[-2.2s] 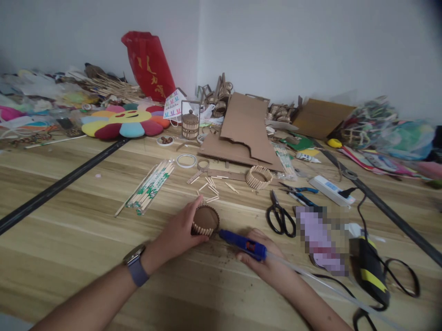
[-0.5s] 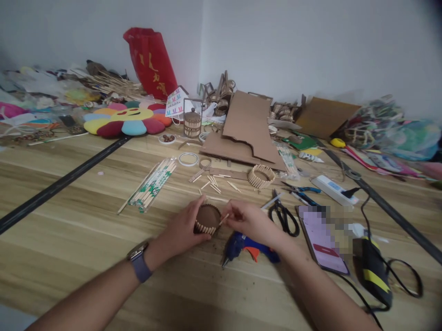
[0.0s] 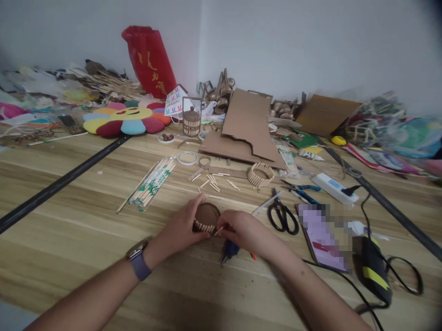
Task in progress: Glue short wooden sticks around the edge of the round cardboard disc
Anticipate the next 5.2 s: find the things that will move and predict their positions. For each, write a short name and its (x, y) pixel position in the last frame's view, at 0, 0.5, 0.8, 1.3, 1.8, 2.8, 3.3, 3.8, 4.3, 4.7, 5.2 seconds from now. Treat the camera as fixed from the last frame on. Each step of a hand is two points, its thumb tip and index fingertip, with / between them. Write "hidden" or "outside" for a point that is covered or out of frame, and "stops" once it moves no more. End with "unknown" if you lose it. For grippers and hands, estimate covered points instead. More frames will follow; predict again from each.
blue hot glue gun: (231, 248) (231, 248) (231, 248) (231, 248) (231, 248) (244, 237) (260, 236) (247, 236) (245, 237) stops
right hand: (223, 232)/(217, 233) (218, 227)/(216, 231) (217, 227)/(217, 232) (218, 227)/(217, 232) (216, 230)/(215, 229) (260, 249)/(250, 242) (258, 246)/(259, 244) (240, 244)/(237, 246) (238, 247)/(236, 244) (236, 248)/(235, 246) (234, 249)/(233, 242)

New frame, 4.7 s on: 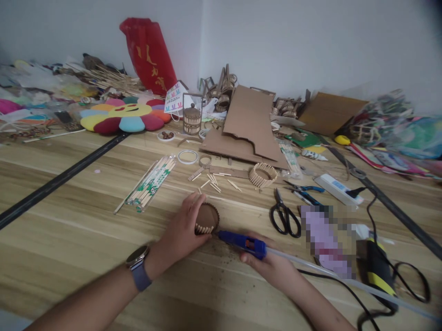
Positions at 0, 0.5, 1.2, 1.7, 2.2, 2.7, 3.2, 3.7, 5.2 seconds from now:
blue hot glue gun: (244, 243) (244, 243) (244, 243) (255, 239) (245, 241) (241, 245) stops
right hand: (237, 252)/(236, 249) (235, 253)/(234, 244) (236, 252)/(238, 249) (252, 248)/(249, 257) (263, 265)/(244, 246) (239, 207)/(236, 210) (221, 195)/(215, 192) (225, 228)/(220, 230) (216, 231)/(217, 235)

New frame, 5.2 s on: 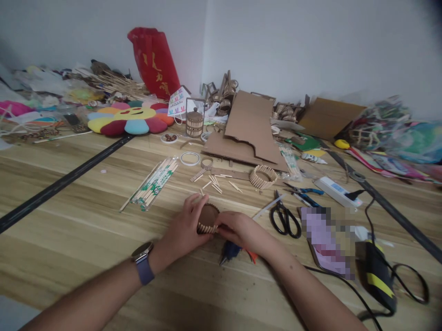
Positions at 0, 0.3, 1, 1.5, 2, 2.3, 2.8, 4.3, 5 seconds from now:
blue hot glue gun: (233, 249) (233, 249) (244, 240) (245, 239) (253, 246) (255, 234) (247, 238) (243, 238) (253, 228)
right hand: (217, 230)/(219, 234) (219, 231)/(214, 225) (264, 255)/(256, 248) (264, 252)/(252, 241) (254, 263)/(253, 251) (247, 249)/(245, 246) (239, 247)/(237, 242) (236, 245)/(236, 245) (243, 235)/(244, 237)

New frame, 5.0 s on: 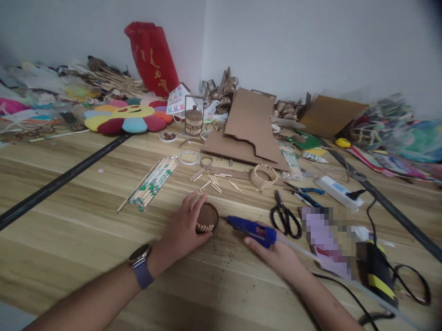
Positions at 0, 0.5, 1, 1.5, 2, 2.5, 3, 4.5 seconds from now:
blue hot glue gun: (253, 230) (246, 240) (246, 244) stops
short wooden stick: (234, 185) (234, 185) (232, 187) (230, 188) (225, 217) (232, 212) (222, 227) hidden
right hand: (242, 236)/(244, 238) (249, 229)/(265, 245) (238, 185)/(236, 185) (238, 190)/(231, 189) (225, 215)/(226, 217) (230, 219)/(221, 208) (225, 226)/(211, 214) (218, 229)/(206, 223)

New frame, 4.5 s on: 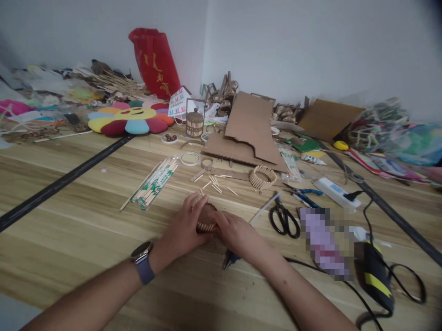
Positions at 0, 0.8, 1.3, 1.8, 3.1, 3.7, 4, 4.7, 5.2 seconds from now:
blue hot glue gun: (231, 257) (231, 257) (231, 257) hidden (248, 235) (245, 237) stops
right hand: (218, 229)/(207, 223) (219, 228)/(204, 222) (248, 226)/(248, 232) unknown

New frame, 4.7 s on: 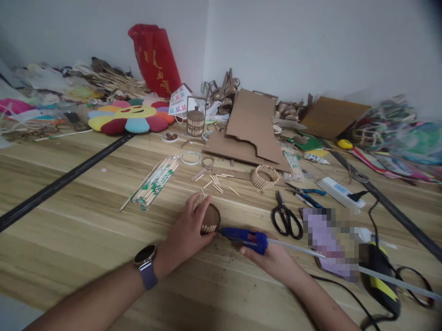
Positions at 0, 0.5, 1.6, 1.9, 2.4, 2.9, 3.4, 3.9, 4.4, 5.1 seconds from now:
blue hot glue gun: (247, 238) (247, 238) (238, 251) stops
short wooden stick: (233, 190) (233, 190) hidden hidden (222, 225) (217, 228) hidden hidden hidden hidden
right hand: (237, 246)/(235, 241) (237, 244)/(235, 240) (234, 189)/(229, 185) (235, 190)/(231, 188) (229, 225)/(223, 229) (222, 229)/(217, 233) (220, 229)/(215, 231) (220, 228)/(216, 230) (220, 228)/(216, 230) (259, 228)/(262, 235)

